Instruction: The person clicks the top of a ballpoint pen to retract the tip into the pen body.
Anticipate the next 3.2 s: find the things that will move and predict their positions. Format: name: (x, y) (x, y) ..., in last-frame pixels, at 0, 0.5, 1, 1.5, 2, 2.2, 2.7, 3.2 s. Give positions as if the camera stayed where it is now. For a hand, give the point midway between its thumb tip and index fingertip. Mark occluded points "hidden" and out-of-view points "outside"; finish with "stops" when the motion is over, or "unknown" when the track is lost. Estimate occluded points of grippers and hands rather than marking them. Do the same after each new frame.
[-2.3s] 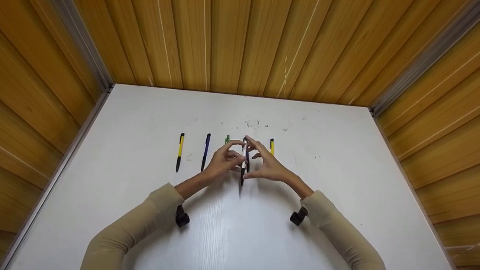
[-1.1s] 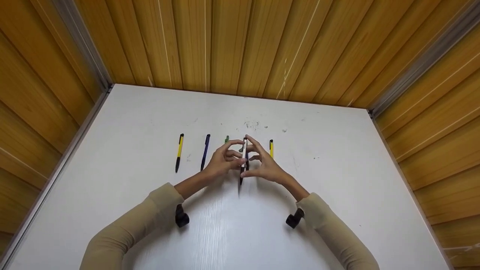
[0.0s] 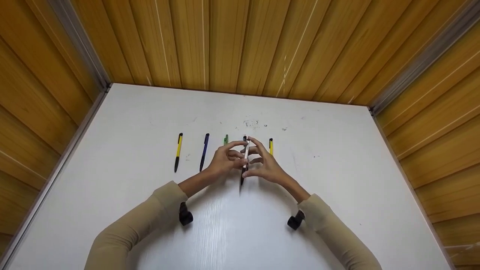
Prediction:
white and black ballpoint pen: (245, 160) (245, 159) (246, 158) (246, 159) (251, 159) (255, 159) (270, 158) (279, 156)
left hand: (252, 155) (252, 153) (252, 154) (252, 155) (257, 156) (260, 157) (276, 156) (284, 154)
right hand: (250, 158) (250, 155) (251, 154) (251, 154) (257, 154) (261, 155) (280, 155) (322, 159)

